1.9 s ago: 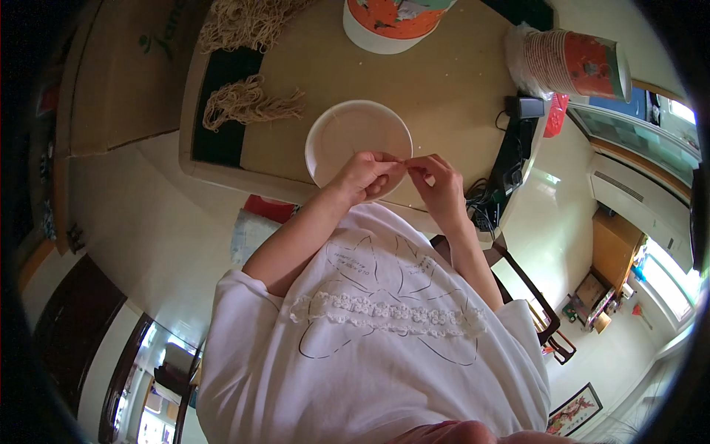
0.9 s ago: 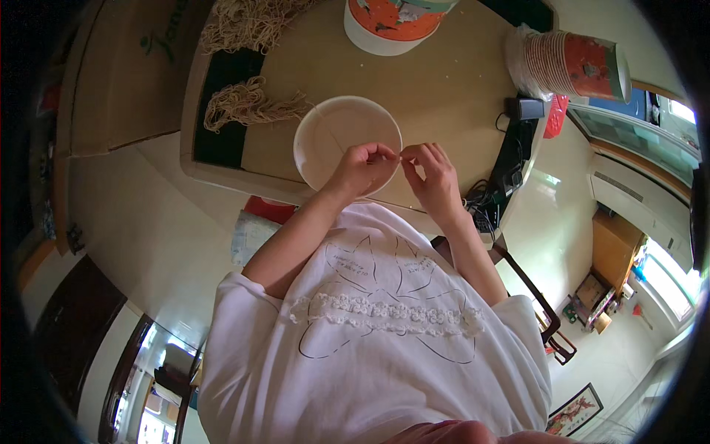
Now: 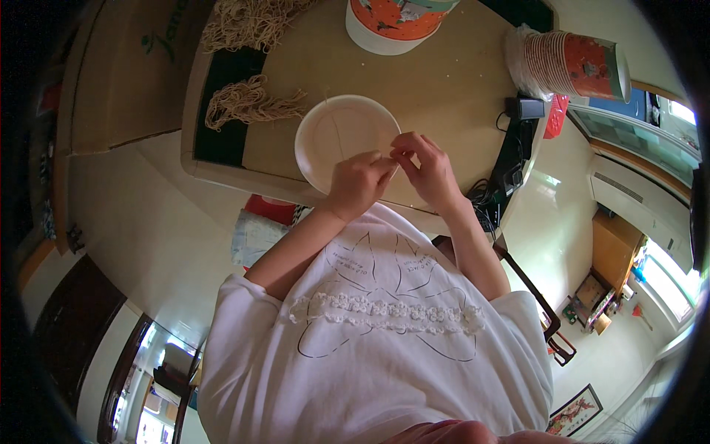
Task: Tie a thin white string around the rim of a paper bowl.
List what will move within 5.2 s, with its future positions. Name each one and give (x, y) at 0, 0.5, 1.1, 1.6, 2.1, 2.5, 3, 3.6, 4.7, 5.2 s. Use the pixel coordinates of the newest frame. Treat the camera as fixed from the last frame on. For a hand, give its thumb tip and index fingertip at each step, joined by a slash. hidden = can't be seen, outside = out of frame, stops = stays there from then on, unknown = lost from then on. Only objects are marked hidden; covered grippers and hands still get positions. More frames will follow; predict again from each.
thin off-white string: (343, 155) (342, 147) (339, 151) (332, 150) (333, 148) (333, 150) (334, 147) (334, 148) (334, 152) (327, 153)
left hand: (394, 169)/(393, 164) (388, 157)/(390, 157) (384, 156)/(388, 163) (386, 164)/(382, 161) (386, 163)/(383, 163) (385, 164)/(381, 164) stops
right hand: (399, 156)/(400, 148) (401, 167)/(400, 160) (401, 172)/(400, 165) (399, 162)/(399, 158) (396, 157)/(398, 153) (394, 167)/(390, 158) (396, 166)/(396, 160) (397, 170)/(400, 166) (386, 182)/(388, 178) (390, 181)/(392, 177)

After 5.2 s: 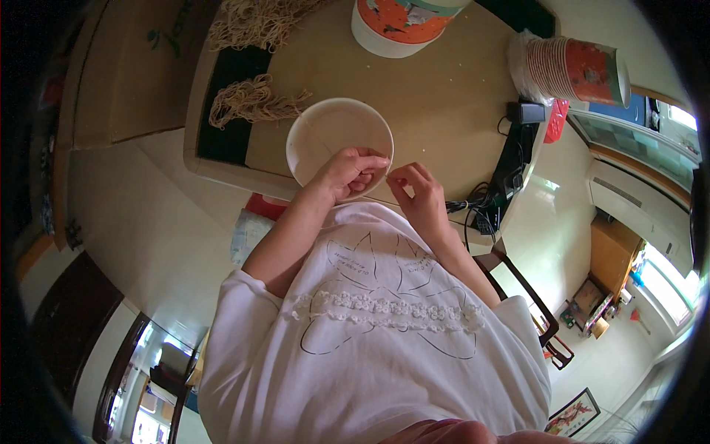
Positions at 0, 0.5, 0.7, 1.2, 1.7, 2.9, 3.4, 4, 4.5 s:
left hand: (383, 162)/(385, 162) (384, 165)/(378, 165) (382, 165)/(378, 161) (380, 168)/(381, 165) (376, 161)/(373, 156) (378, 162)/(371, 161) (377, 162)/(370, 162) (375, 161)/(372, 156) (373, 160)/(376, 159)
right hand: (393, 182)/(395, 178) (395, 156)/(392, 151) (391, 155)/(388, 150) (387, 152)/(379, 143) (393, 163)/(392, 153) (385, 153)/(384, 149) (385, 163)/(382, 157) (385, 164)/(385, 159) (388, 159)/(386, 154)

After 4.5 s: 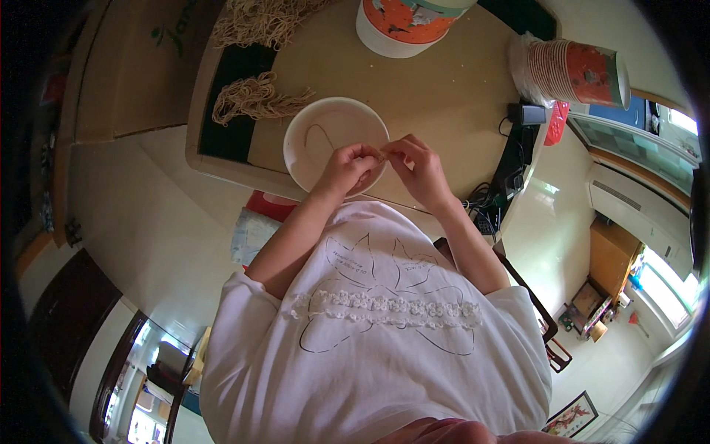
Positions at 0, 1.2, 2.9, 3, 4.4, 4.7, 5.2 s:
left hand: (376, 159)/(379, 158) (376, 157)/(380, 156) (375, 156)/(373, 153) (375, 157)/(373, 154) (370, 156)/(371, 153) (372, 158)/(372, 151) (366, 152)/(364, 149)

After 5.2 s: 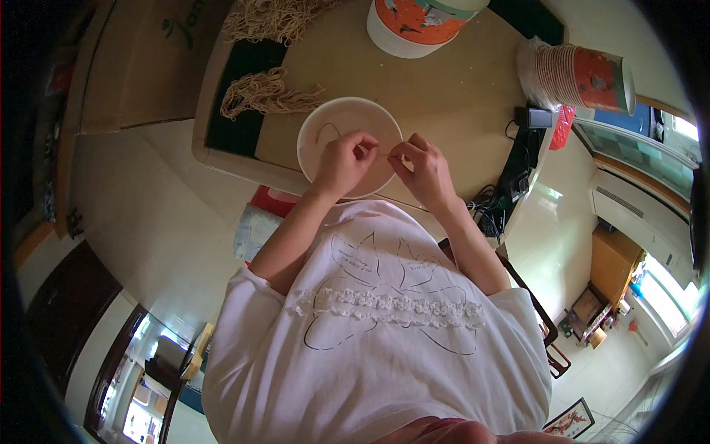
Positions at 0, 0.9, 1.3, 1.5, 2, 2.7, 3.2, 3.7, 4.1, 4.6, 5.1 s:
left hand: (375, 150)/(373, 147) (383, 156)/(384, 151) (382, 158)/(385, 153) (383, 159)/(383, 154) (383, 159)/(383, 154) (372, 145)/(371, 140) (380, 154)/(380, 151) (372, 148)/(371, 145) (376, 153)/(379, 144) (386, 157)/(389, 147) (379, 155)/(381, 148)

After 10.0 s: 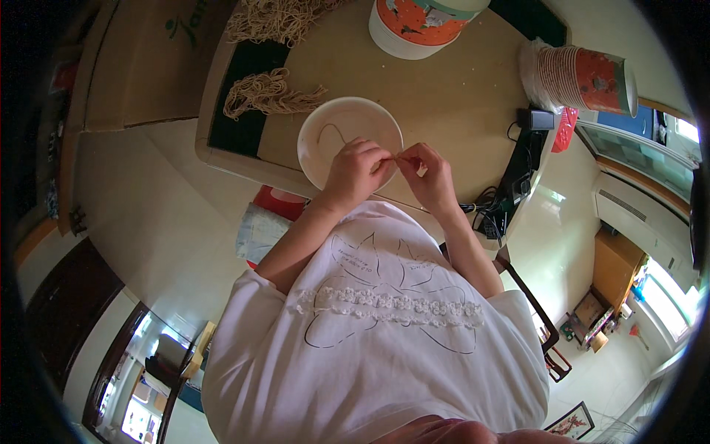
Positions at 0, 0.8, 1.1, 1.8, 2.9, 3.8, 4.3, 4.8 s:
right hand: (401, 162)/(404, 159) (400, 162)/(401, 156) (402, 160)/(404, 156) (403, 161)/(405, 157) (405, 160)/(408, 155) (402, 161)/(405, 142) (400, 165)/(402, 161) (398, 171)/(402, 167)

